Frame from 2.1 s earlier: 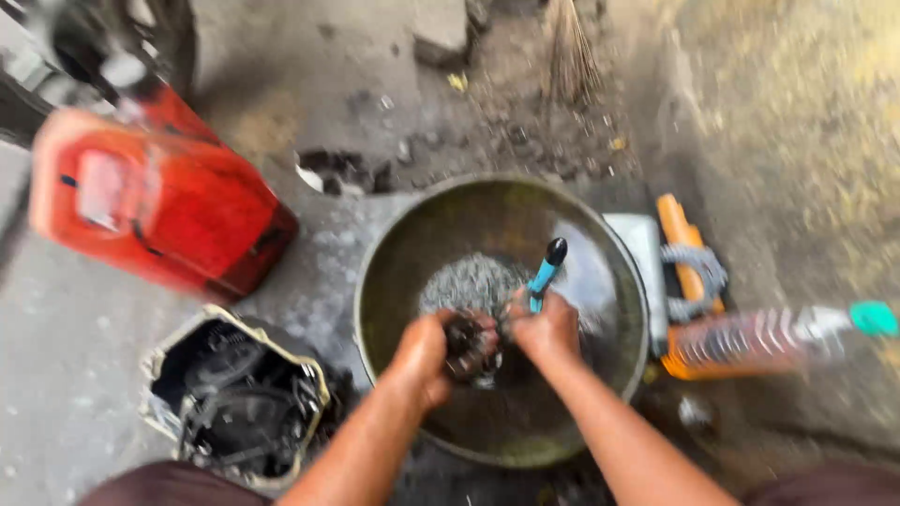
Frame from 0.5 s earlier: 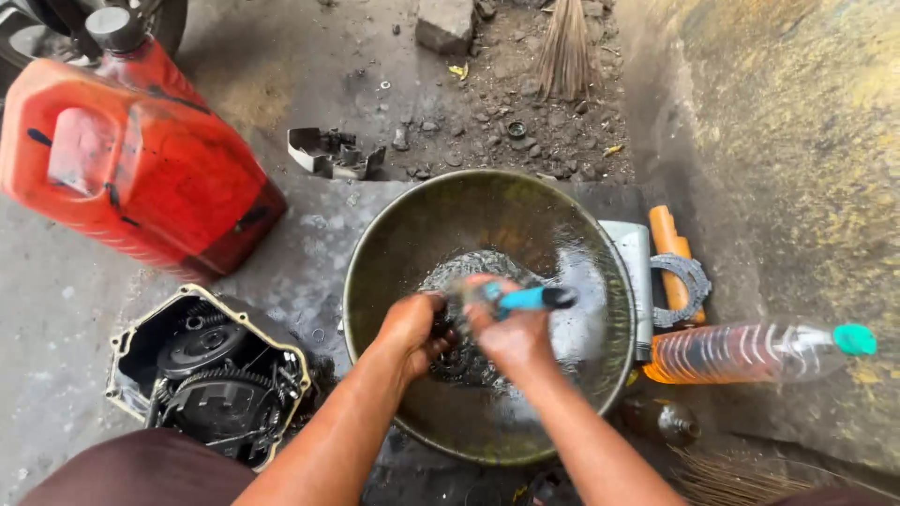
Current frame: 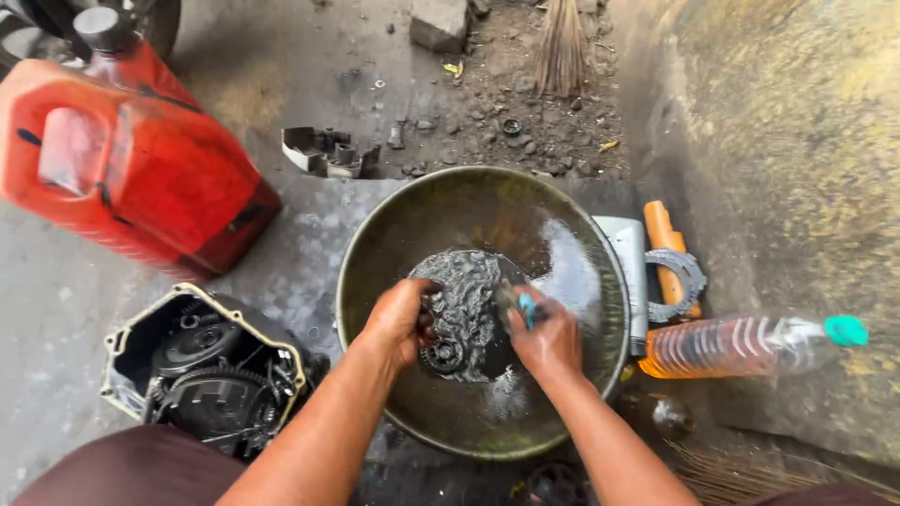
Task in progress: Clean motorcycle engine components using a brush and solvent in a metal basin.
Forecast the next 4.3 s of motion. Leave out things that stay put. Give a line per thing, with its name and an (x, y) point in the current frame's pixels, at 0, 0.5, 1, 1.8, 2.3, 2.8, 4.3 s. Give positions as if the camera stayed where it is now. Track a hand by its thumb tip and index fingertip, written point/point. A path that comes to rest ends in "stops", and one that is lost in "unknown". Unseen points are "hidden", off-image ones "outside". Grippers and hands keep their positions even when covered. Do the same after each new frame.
blue brush with black tip: (525, 305) (583, 277) (579, 273) (532, 293) (520, 319) (527, 289) (470, 312)
small dark metal gears: (425, 318) (446, 291) (490, 338) (447, 308) (459, 322) (473, 338) (406, 309)
left hand: (429, 285)/(432, 298) (468, 295)/(454, 292) (482, 346)/(490, 317) (457, 284)/(448, 301) (457, 361)/(447, 323) (466, 303)/(482, 302) (410, 270)/(412, 270)
right hand: (509, 314)/(515, 293) (545, 280)/(551, 268) (553, 283)/(559, 273) (507, 305)/(514, 294) (514, 335)/(520, 315) (490, 302)/(503, 288) (447, 342)/(447, 320)

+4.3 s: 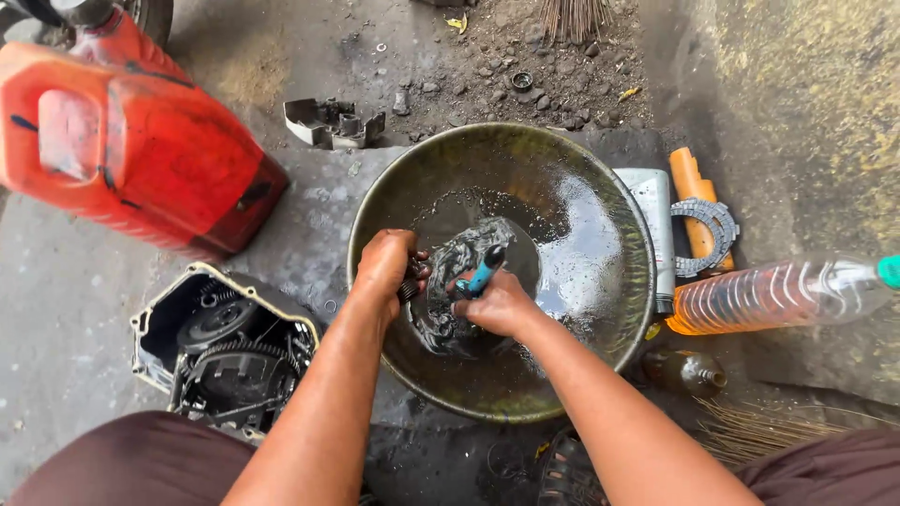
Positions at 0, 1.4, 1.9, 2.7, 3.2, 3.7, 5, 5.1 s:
blue brush with black tip: (478, 278) (545, 275) (569, 260) (564, 260) (596, 228) (581, 263) (559, 275) (544, 269)
small dark metal gears: (411, 278) (477, 272) (473, 278) (495, 280) (508, 285) (499, 305) (489, 310) (472, 307)
left hand: (412, 238)/(415, 238) (499, 282)/(492, 265) (484, 290)/(483, 270) (485, 273)/(492, 260) (495, 253)/(511, 250) (489, 269)/(509, 261) (478, 274)/(498, 284) (479, 277)/(502, 283)
right hand: (456, 310)/(455, 288) (524, 281)/(529, 263) (525, 270)/(528, 262) (526, 275)/(530, 261) (527, 263)/(531, 246) (513, 279)/(525, 273) (497, 290)/(504, 270) (500, 301)/(506, 276)

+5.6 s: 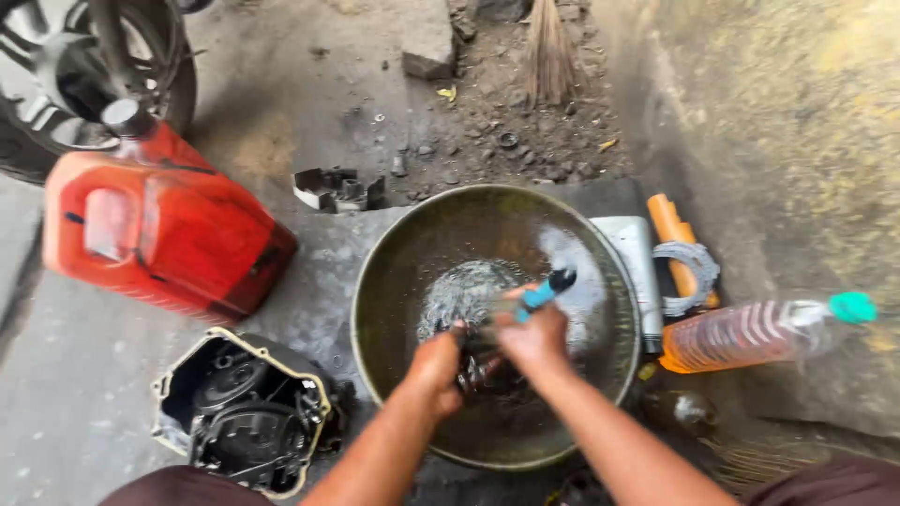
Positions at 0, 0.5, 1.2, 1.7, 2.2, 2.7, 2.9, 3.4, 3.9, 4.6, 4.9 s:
blue brush with black tip: (530, 301) (519, 288) (548, 288) (508, 306) (550, 279) (518, 288) (507, 280) (509, 275) (487, 306) (505, 275) (518, 279)
small dark metal gears: (472, 354) (471, 338) (475, 337) (443, 318) (469, 329) (452, 330) (467, 340) hidden hidden (460, 327) (462, 337)
left hand: (455, 318)/(477, 326) (457, 313)/(474, 315) (457, 309)/(479, 303) (444, 296)/(462, 286) (449, 302)/(464, 286) (440, 301)/(454, 302) (453, 309)/(466, 315) (447, 298)/(470, 307) (461, 300)/(478, 316) (446, 317)/(458, 314) (451, 324)/(463, 322)
right hand: (493, 318)/(498, 297) (478, 315)/(484, 296) (497, 296)/(502, 296) (474, 322)/(483, 305) (476, 296)/(490, 286) (470, 316)/(477, 301) (464, 308)/(472, 292) (463, 297)/(470, 295) (481, 306)/(483, 298) (470, 310)/(474, 297) (478, 297)/(483, 287)

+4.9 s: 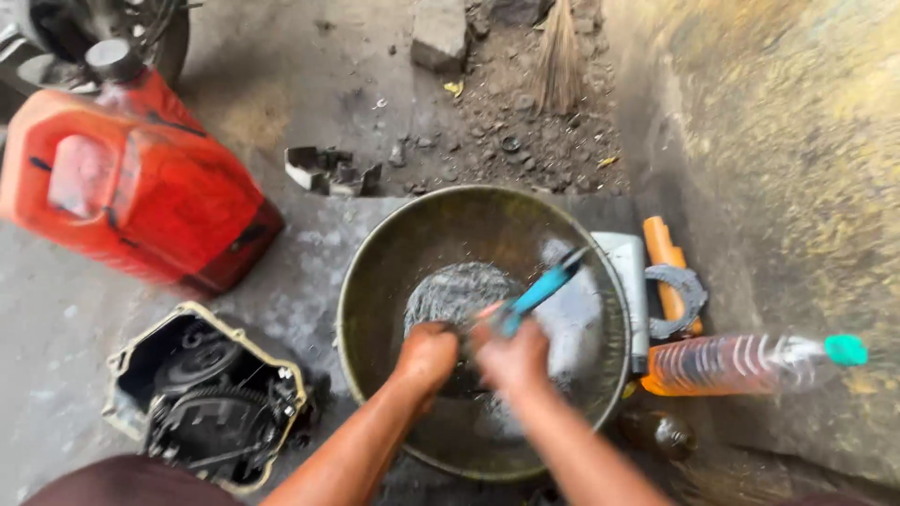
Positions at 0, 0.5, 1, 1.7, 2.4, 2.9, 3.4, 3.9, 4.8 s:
blue brush with black tip: (529, 299) (537, 295) (532, 317) (528, 308) (508, 291) (533, 305) (504, 306) (536, 316) (492, 320)
small dark metal gears: (463, 351) (474, 358) (451, 333) (466, 357) (458, 356) (463, 363) (456, 342) (480, 358) (442, 337)
left hand: (453, 337)/(464, 336) (456, 338)/(467, 334) (448, 315)/(457, 319) (447, 325)/(459, 318) (449, 326)/(458, 332) (449, 345)/(452, 339) (443, 303)/(468, 314) (468, 311)/(494, 321) (444, 318)/(460, 304)
right hand: (486, 313)/(492, 303) (478, 318)/(481, 313) (499, 337)/(504, 335) (464, 327)/(469, 323) (466, 329)/(474, 320) (501, 321)/(510, 313) (461, 344)/(473, 324) (473, 338)/(477, 327) (469, 329)/(474, 320)

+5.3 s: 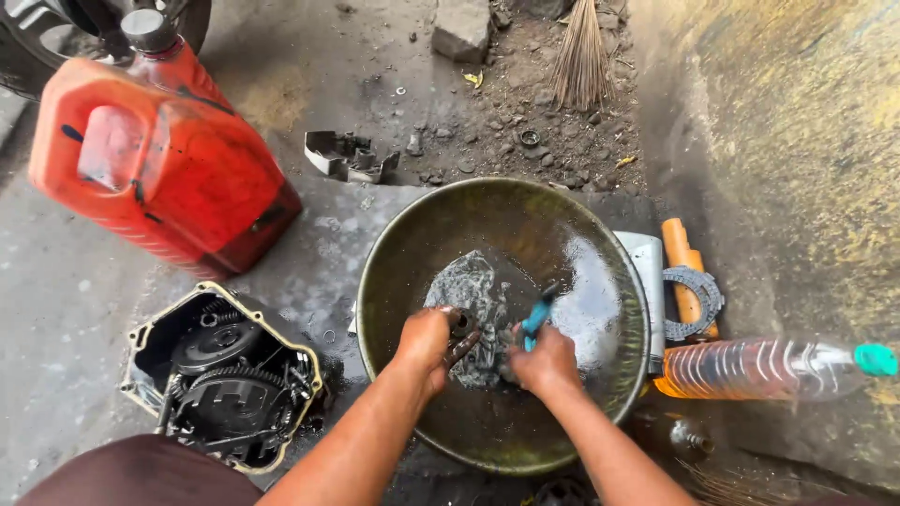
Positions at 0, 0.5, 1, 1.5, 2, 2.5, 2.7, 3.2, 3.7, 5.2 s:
blue brush with black tip: (533, 323) (517, 310) (516, 291) (529, 309) (513, 296) (518, 306) (508, 310) (549, 340) (533, 296) (537, 327)
small dark metal gears: (460, 327) (473, 342) (467, 349) (466, 345) (454, 339) (464, 344) (458, 346) (461, 344) (469, 347) (474, 352)
left hand: (452, 309)/(461, 309) (468, 317)/(488, 323) (461, 323)/(479, 328) (457, 320)/(474, 316) (459, 316)/(483, 313) (459, 319)/(476, 322) (460, 318)/(481, 324) (461, 321)/(470, 326) (465, 331)/(474, 331) (484, 321)/(489, 332)
right hand: (516, 335)/(527, 325) (492, 314)/(495, 303) (488, 312)/(490, 304) (487, 335)/(494, 322) (484, 314)/(488, 303) (479, 326)/(484, 312) (486, 315)/(490, 303) (536, 332)/(541, 321) (486, 328)/(489, 315) (518, 334)/(516, 327)

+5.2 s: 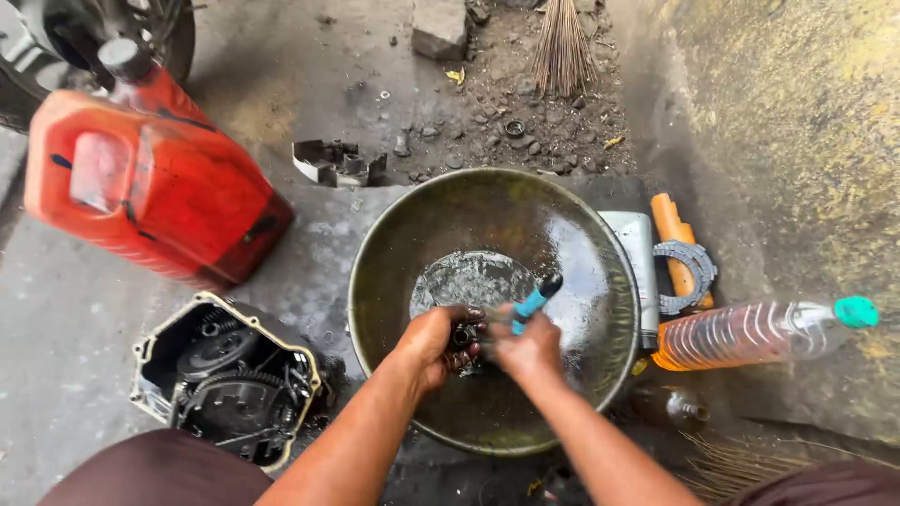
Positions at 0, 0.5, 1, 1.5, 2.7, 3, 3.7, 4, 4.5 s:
blue brush with black tip: (523, 309) (571, 278) (538, 302) (508, 298) (525, 294) (533, 290) (557, 289) (553, 294) hidden
small dark metal gears: (463, 339) (451, 305) (464, 315) (463, 308) (475, 311) (478, 336) (472, 351) (440, 320) (437, 297)
left hand: (470, 307)/(476, 319) (465, 305)/(435, 284) (466, 337)/(458, 295) (455, 284)/(456, 286) (482, 312)/(475, 309) (475, 343)/(475, 327) (470, 341)/(458, 324) (455, 286)/(455, 282) (414, 266)/(429, 258)
right hand: (506, 318)/(505, 312) (536, 288)/(541, 292) (523, 318)/(533, 304) (477, 316)/(485, 294) (500, 310)/(498, 291) (511, 311)/(514, 297) (538, 308)/(543, 307) (587, 304)/(599, 313) (679, 408)/(698, 384)

